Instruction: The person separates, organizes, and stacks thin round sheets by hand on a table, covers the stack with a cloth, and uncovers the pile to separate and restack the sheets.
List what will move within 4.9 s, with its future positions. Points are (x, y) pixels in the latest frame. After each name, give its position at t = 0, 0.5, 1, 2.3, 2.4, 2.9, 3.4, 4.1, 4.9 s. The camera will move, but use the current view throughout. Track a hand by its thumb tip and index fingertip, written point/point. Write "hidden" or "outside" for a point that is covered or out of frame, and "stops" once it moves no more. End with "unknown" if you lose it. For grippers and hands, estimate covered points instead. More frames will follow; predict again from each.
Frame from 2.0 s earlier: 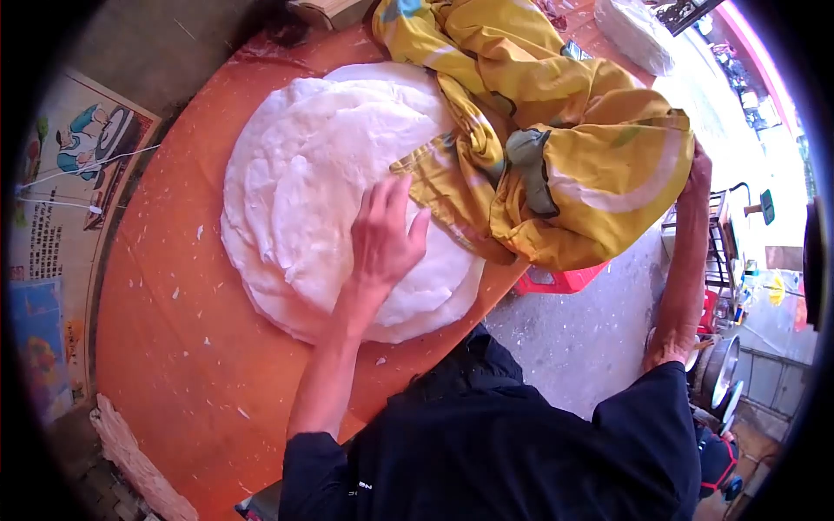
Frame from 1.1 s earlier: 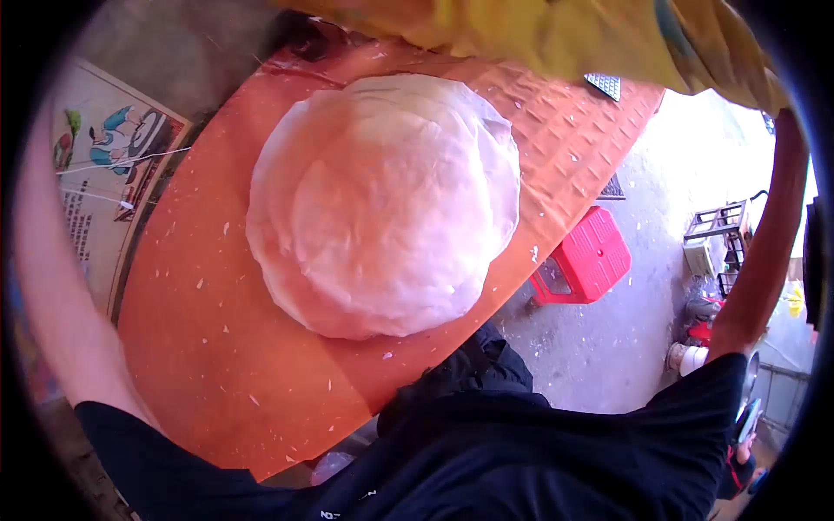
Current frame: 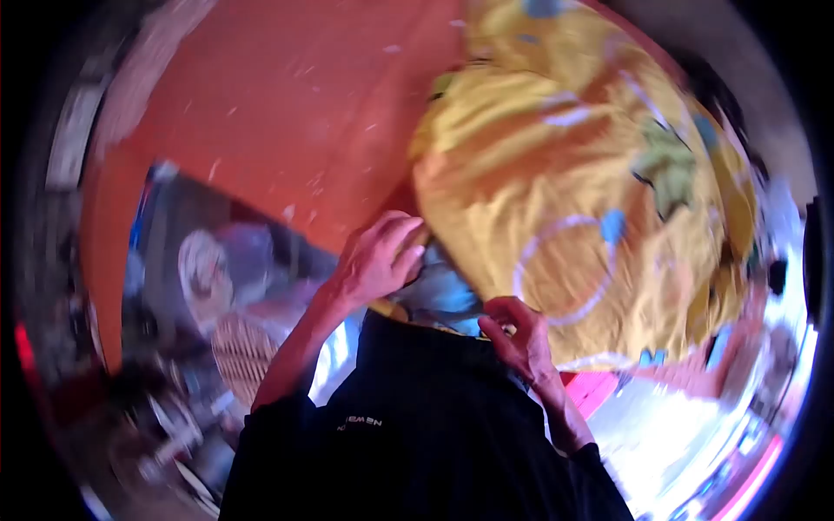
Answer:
yellow patterned cloth: (586, 195) (443, 56) stops
left hand: (417, 251)/(417, 224) (160, 483)/(158, 482) (85, 378)/(80, 370) (127, 182)/(123, 193) (131, 171)/(127, 179) (125, 132)/(124, 135) (131, 121)/(127, 113) (120, 121)/(121, 116) (125, 108)/(125, 102)
right hand: (483, 322)/(490, 307) (362, 199)/(365, 168) (362, 201)/(363, 164) (204, 138)/(207, 114) (206, 137)/(211, 112) (178, 95)/(180, 92) (154, 74)/(162, 69) (153, 74)/(161, 69) (133, 50)/(137, 49)

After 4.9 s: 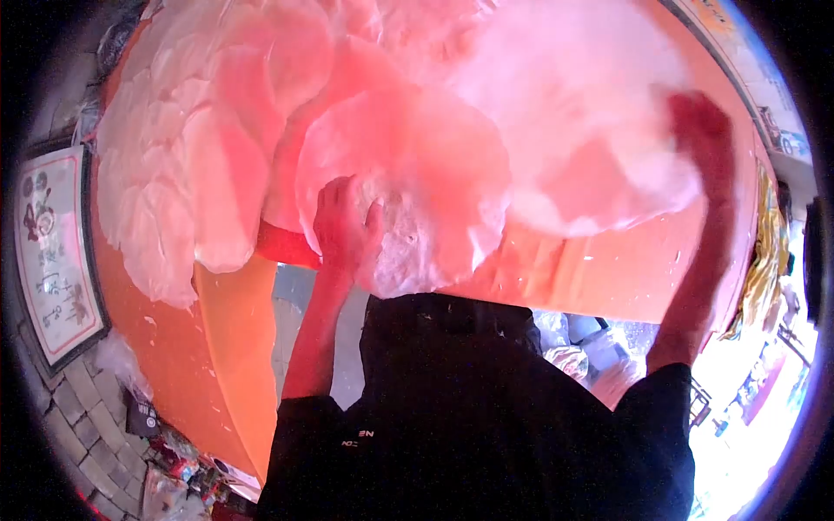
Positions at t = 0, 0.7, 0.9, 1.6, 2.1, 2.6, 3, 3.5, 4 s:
thin round white sheet: (573, 117) (496, 81) (496, 81) hidden hidden hidden hidden hidden hidden
thin round white sheet: (404, 182) (400, 201) (395, 198) (473, 66) (473, 66) (473, 66) hidden hidden hidden
thin round white sheet: hidden hidden hidden (335, 145) (339, 128) outside (565, 124) hidden hidden
thin round white sheet: hidden hidden hidden (241, 73) (259, 46) (177, 71) (309, 9) (486, 75) (486, 75)
thin round white sheet: hidden hidden hidden hidden hidden hidden hidden (250, 86) (281, 74)
left hand: (376, 203)/(359, 179) (318, 157)/(300, 140) (310, 184)/(304, 183) (291, 126)/(269, 98) (274, 106)/(268, 94) (142, 99)/(140, 86) outside (289, 155)/(264, 129) (280, 139)/(256, 114)
right hand: (676, 101)/(668, 99) (484, 216)/(516, 185) (486, 212)/(511, 190) (575, 103)/(563, 69) (364, 74)/(376, 64) unknown

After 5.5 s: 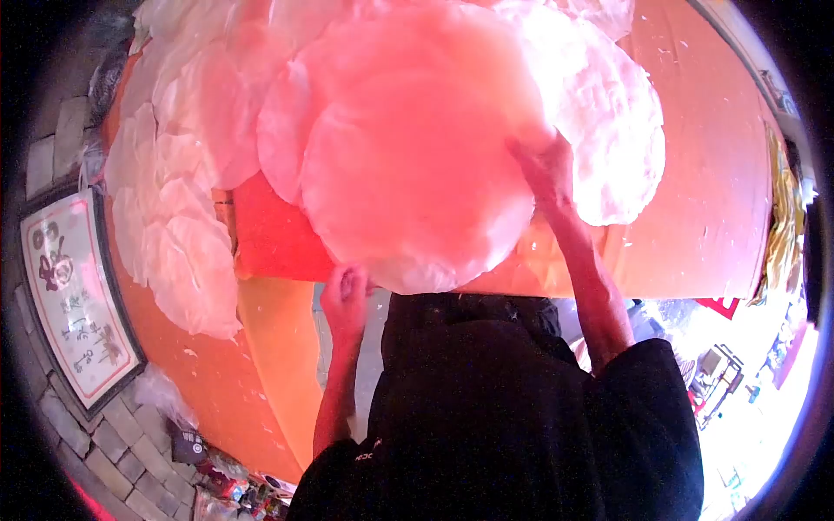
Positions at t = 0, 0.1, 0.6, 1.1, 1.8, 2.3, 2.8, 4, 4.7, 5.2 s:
thin round white sheet: (420, 163) (409, 157) (750, 98) (571, 95) (571, 95) hidden hidden hidden hidden hidden
thin round white sheet: (222, 117) (222, 117) (222, 117) (222, 117) outside (522, 90) (529, 97) hidden hidden hidden
thin round white sheet: hidden hidden hidden hidden hidden (628, 90) outside (573, 128) (560, 93) (560, 93)
thin round white sheet: hidden hidden hidden hidden hidden hidden hidden hidden (560, 20) outside
left hand: (364, 273)/(362, 267) (368, 281)/(373, 281) (386, 259)/(388, 251) (333, 125)/(317, 122) outside (514, 190)/(521, 175) (519, 109)/(513, 103) (473, 127)/(462, 106) (359, 68)/(354, 37) (349, 51)/(335, 27)
right hand: (506, 140)/(517, 127) (484, 128)/(493, 106) unknown

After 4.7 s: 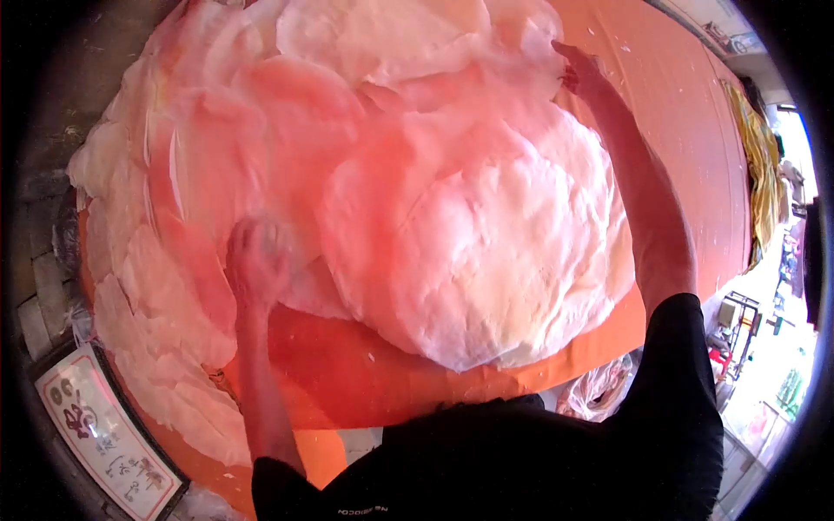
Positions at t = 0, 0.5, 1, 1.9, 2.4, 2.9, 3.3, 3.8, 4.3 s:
thin round white sheet: (482, 72) (511, 16) (485, 218) (531, 207) (531, 207) (531, 207) hidden hidden hidden
thin round white sheet: (228, 169) (211, 170) (195, 117) (388, 270) (388, 270) (388, 270) (388, 270) hidden hidden
thin round white sheet: (384, 33) (384, 33) (384, 33) (432, 37) (419, 24) (478, 88) (548, 194) (549, 124) (549, 124)
thin round white sheet: hidden (272, 163) (272, 163) (272, 163) (267, 160) (212, 176) (105, 226) (456, 240) (448, 241)
left hand: (281, 251)/(262, 220) (265, 232)/(241, 208) (181, 205)/(183, 205) (247, 280)/(234, 273) (228, 255)/(235, 242) unknown
right hand: (550, 41)/(547, 47) outside (511, 366)/(513, 329) (532, 29)/(524, 7) (507, 11)/(516, 17) unknown

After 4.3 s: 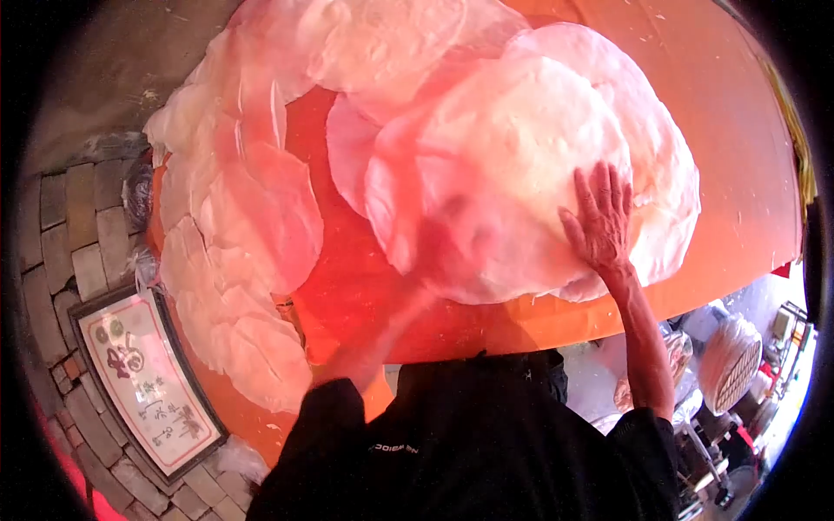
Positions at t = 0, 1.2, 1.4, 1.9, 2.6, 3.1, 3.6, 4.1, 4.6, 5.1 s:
thin round white sheet: (384, 39) outside (527, 66) (530, 133) (530, 133) hidden hidden hidden hidden hidden
thin round white sheets: hidden (411, 25) (411, 25) (411, 25) (376, 37) (572, 134) (493, 176) stops
thin round white sheet: hidden hidden hidden hidden hidden hidden (252, 377) (233, 371) (213, 365) (283, 325)
thin round white sheet: hidden hidden hidden hidden hidden hidden hidden hidden (242, 388) (237, 361)
left hand: (489, 218)/(488, 205) outside (550, 153)/(549, 127) (359, 84)/(349, 74) outside (542, 192)/(539, 181) (397, 331)/(392, 310) (277, 377)/(263, 369) (253, 370)/(251, 370) (225, 367)/(221, 356)
right hand: (566, 208)/(582, 168) (589, 212)/(599, 179) (658, 244)/(673, 227) (660, 276)/(679, 268) (661, 274)/(681, 266) (659, 274)/(682, 268) (622, 293)/(625, 284) (269, 343)/(273, 329) (264, 360)/(269, 357) (185, 281)/(173, 272)

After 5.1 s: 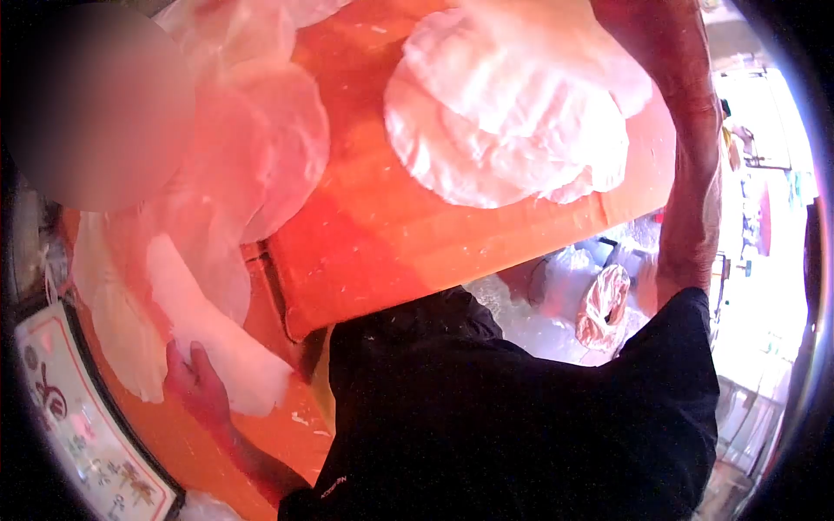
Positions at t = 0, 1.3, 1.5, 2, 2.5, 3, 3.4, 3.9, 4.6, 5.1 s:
thin round white sheet: (215, 326) (485, 109) (485, 109) (485, 109) (485, 109) (485, 109) hidden hidden hidden hidden
thin round white sheet: hidden (258, 153) (258, 153) (202, 171) (267, 147) (556, 17) (516, 95) hidden hidden hidden
thin round white sheet: hidden (133, 283) (133, 283) (123, 274) (109, 234) (203, 255) (293, 189) (441, 92) (491, 103) (491, 103)
thin round white sheet: hidden (177, 279) (177, 279) (177, 279) (177, 279) (177, 279) (177, 279) (177, 279) (177, 279) (160, 285)
left hand: (192, 345)/(181, 333) (217, 318)/(204, 315) (197, 314)/(177, 307) (183, 309)/(171, 296) (137, 322)/(138, 319) (230, 292)/(228, 296) (332, 205)/(330, 208) (457, 232)/(449, 193) (236, 289)/(212, 277) (199, 302)/(184, 287)
right hand: outside (289, 191)/(297, 186) (256, 175)/(271, 163) (217, 150)/(229, 157) (311, 126)/(324, 130) outside (452, 120)/(438, 120) (538, 30)/(522, 23) (479, 122)/(487, 100) (246, 246)/(259, 242)

